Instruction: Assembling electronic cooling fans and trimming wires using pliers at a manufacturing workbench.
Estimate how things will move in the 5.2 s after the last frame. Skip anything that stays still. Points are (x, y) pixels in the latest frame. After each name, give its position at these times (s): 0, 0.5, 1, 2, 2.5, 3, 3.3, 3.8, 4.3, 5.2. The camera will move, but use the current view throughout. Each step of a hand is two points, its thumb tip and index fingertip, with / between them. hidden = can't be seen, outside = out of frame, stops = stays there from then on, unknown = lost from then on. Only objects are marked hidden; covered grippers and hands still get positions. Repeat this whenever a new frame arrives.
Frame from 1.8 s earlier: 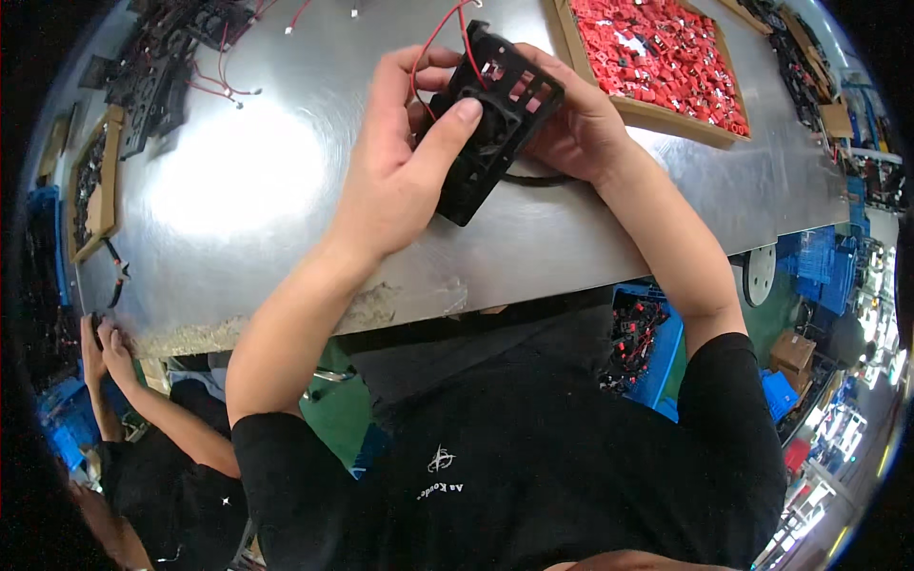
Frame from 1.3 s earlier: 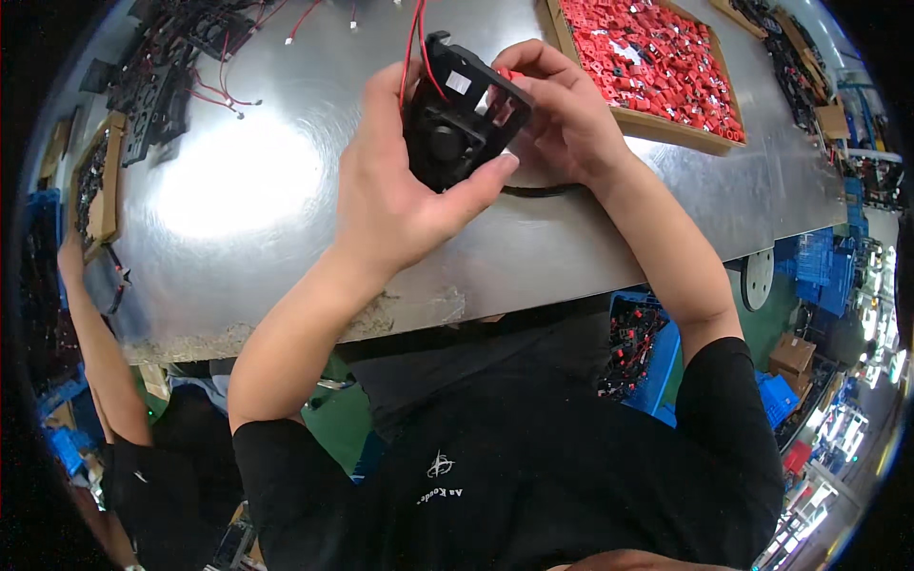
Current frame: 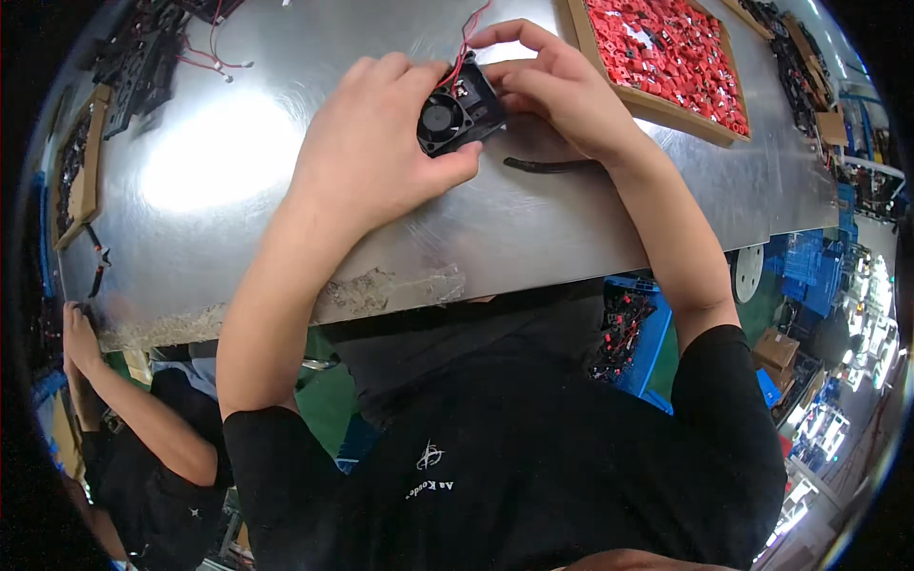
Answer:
black dual-fan assembly with red wires: (443, 114) (452, 143) (458, 140) (436, 140) (481, 144) (445, 129) (442, 134) (445, 129) (451, 116) (459, 117)
small red plastic clip: hidden hidden (496, 135) (499, 119) (497, 117) (495, 115) (493, 122) (487, 119) (489, 107) hidden
left hand: (463, 143)/(439, 71) (473, 181)/(488, 101) (463, 130)/(481, 111) (325, 48)/(295, 77) (510, 181)/(543, 70) (479, 169)/(462, 86) (476, 181)/(457, 93) (479, 178)/(458, 97) (486, 160)/(460, 84) (492, 157)/(460, 87)
right hand: (496, 81)/(474, 41) (509, 56)/(491, 16) (505, 147)/(506, 55) (508, 178)/(485, 93) (519, 162)/(498, 99) (562, 39)/(532, 14) (531, 34)/(494, 36) (568, 43)/(516, 22) (626, 8)/outside (504, 22)/(508, 15)

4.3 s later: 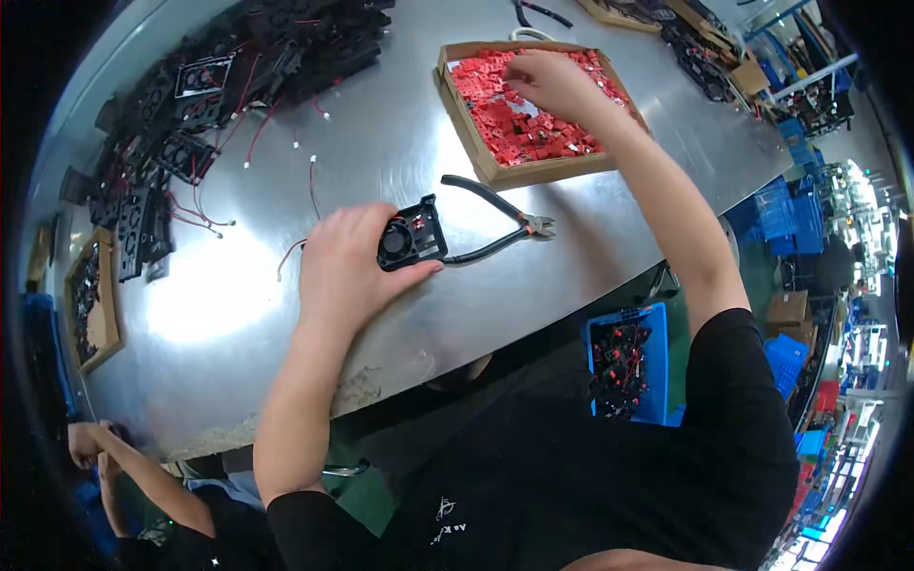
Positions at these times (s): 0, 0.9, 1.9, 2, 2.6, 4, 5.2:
black-handled cutting pliers: (507, 224) (507, 224) (507, 224) (507, 224) (507, 224) (407, 202) (421, 186)
right hand: (511, 84)/(510, 74) (413, 145)/(416, 135) (437, 227)/(430, 219) (437, 227)/(430, 218) (468, 246)/(444, 188) (519, 116)/(399, 90) (558, 110)/(412, 91)

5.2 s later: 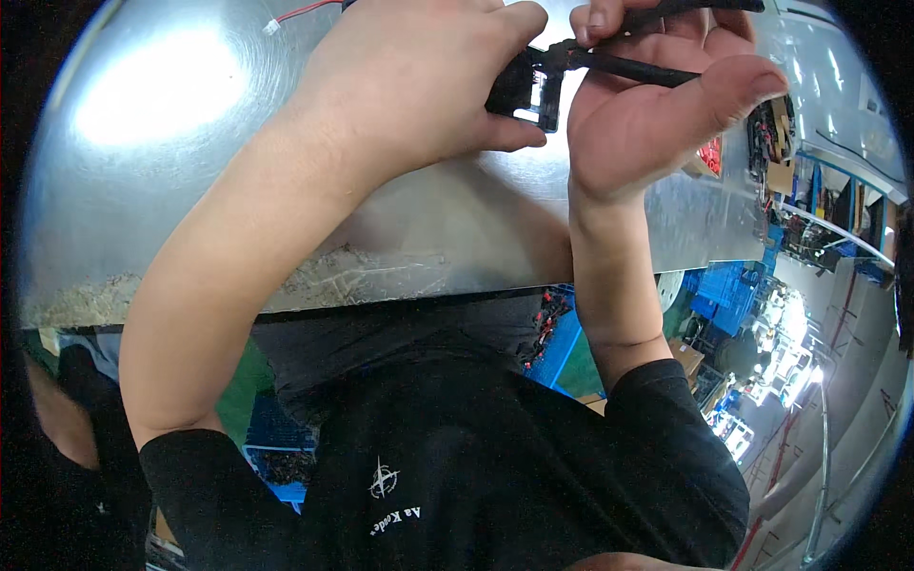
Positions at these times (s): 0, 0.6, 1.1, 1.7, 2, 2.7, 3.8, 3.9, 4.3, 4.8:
black dual-fan assembly with red wires: (507, 83) (491, 81) (476, 68) (482, 57) (491, 59) (488, 79) (497, 95) (498, 95) (503, 97) (511, 96)
black-handled cutting pliers: (607, 46) (643, 74) (653, 30) (653, 83) (641, 78) (638, 60) (654, 87) (650, 90) (642, 92) (669, 121)
small red plastic clip: hidden hidden (522, 74) (526, 64) hidden hidden (537, 90) (539, 91) (544, 95) (553, 94)
left hand: (527, 121)/(494, 48) (512, 118)/(453, 50) (500, 126)/(447, 43) (495, 106)/(494, 20) (511, 116)/(471, 34) (499, 113)/(460, 46) (520, 142)/(487, 61) (518, 140)/(485, 60) (521, 141)/(485, 60) (525, 140)/(479, 66)
right hand: (778, 121)/outside (797, 161)/(658, 18) (764, 29)/(625, 21) (818, 157)/(639, 11) (807, 169)/outside (804, 109)/(506, 46) (782, 217)/(677, 19) (753, 226)/(668, 24) (759, 222)/(678, 35) (748, 231)/(723, 95)

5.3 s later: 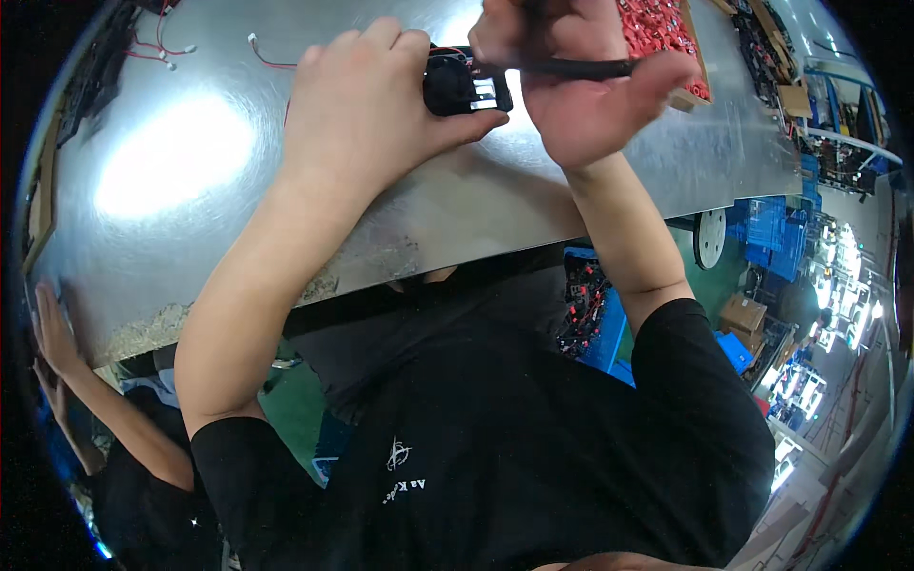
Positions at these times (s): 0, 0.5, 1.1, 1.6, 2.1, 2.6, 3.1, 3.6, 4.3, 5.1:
black dual-fan assembly with red wires: (438, 83) (440, 82) (447, 81) (446, 84) (442, 84) (520, 201) (605, 328) hidden hidden hidden
black-handled cutting pliers: (543, 57) (547, 55) (554, 61) (547, 56) (609, 72) (615, 114) stops
left hand: (476, 115)/(417, 63) (484, 115)/(429, 59) (487, 114)/(430, 59) (471, 115)/(423, 59) (484, 115)/(422, 56) (523, 249)/(551, 132) (496, 143)/(501, 108) outside outside outside
right hand: (726, 96)/outside (737, 145)/outside (740, 137)/outside (722, 95)/outside (750, 115)/outside (534, 218)/(540, 165) (619, 313)/(604, 313) (557, 268)/(551, 269) (589, 26)/(585, 11) outside

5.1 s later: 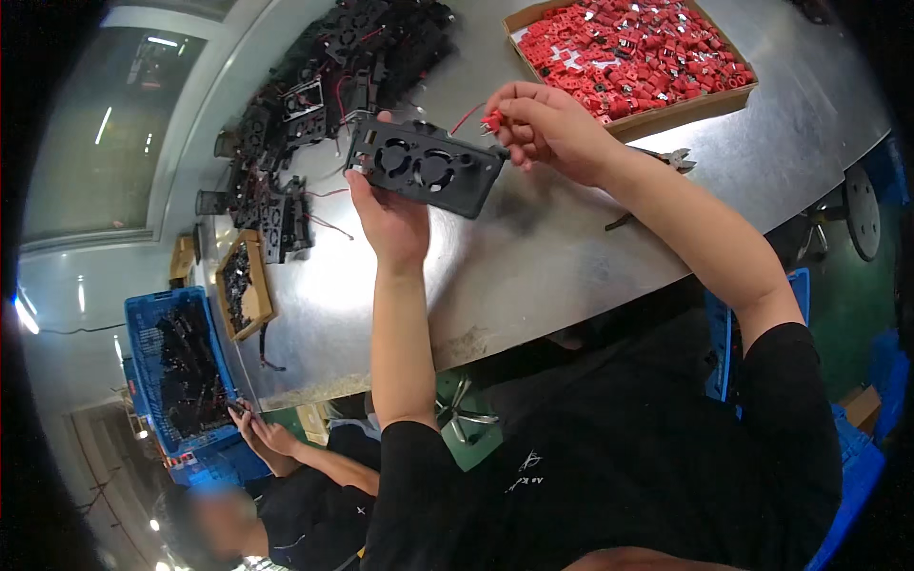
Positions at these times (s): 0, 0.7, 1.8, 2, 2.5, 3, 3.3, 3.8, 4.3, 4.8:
black dual-fan assembly with red wires: (424, 166) (462, 208) (460, 226) (452, 228) (468, 235) (517, 223) (493, 223) (483, 223) (485, 218) (492, 226)
small red plastic clip: (493, 123) (482, 155) (482, 175) (478, 175) (493, 186) (508, 197) (517, 203) (509, 201) (515, 199) (518, 204)
left hand: (344, 170)/(382, 123) (425, 186)/(456, 155) (419, 183)/(469, 170) (414, 187)/(461, 164) (462, 233)/(477, 170) (539, 250)/(532, 202) (525, 240)/(500, 184) (514, 236)/(495, 188) (507, 217)/(496, 189) (494, 223)/(501, 191)
right hand: (494, 108)/(486, 116) (482, 174)/(482, 154) (490, 184)/(478, 169) (489, 189)/(477, 169) (549, 233)/(497, 193) (575, 144)/(551, 134) (516, 122)/(497, 142) (538, 239)/(531, 222) (545, 309)/(521, 295) (548, 106)/(543, 94)

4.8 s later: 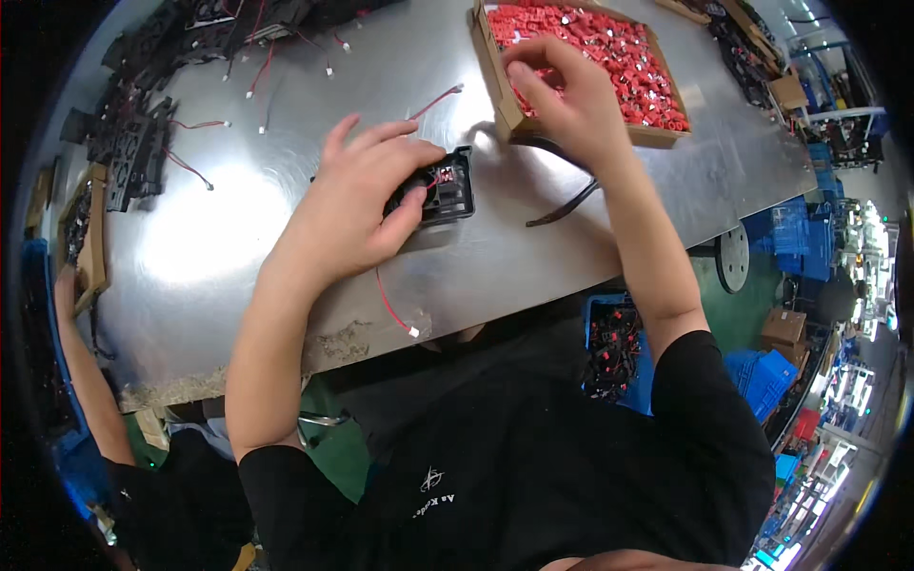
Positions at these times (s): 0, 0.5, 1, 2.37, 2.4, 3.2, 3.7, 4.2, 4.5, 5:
black dual-fan assembly with red wires: (406, 194) (410, 188) (406, 188) (419, 177) (421, 176) (422, 180) (425, 188) (431, 185) stops
black-handled cutting pliers: (583, 177) (583, 177) (583, 177) (583, 177) (583, 177) (583, 177) (583, 177) (583, 177) (568, 182) (569, 136)
small red plastic clip: (446, 174) (446, 171) (446, 167) (449, 154) (449, 154) (450, 162) (453, 167) (456, 162) stops
left hand: (409, 191)/(428, 155) (409, 181)/(420, 162) (434, 211)/(415, 163) (398, 161)/(413, 140) (397, 163)/(412, 140) (454, 208)/(440, 138) (454, 210)/(441, 143) (461, 214)/(447, 139) (461, 214)/(439, 144) (456, 207)/(446, 156)
right hand: (513, 81)/(510, 69) (518, 123)/(524, 109) (532, 188)/(528, 173) (478, 186)/(458, 156) (478, 184)/(459, 153) (492, 153)/(480, 145) (483, 181)/(457, 164) (564, 197)/(565, 135) (563, 220)/(561, 139) (698, 105)/(549, 65)

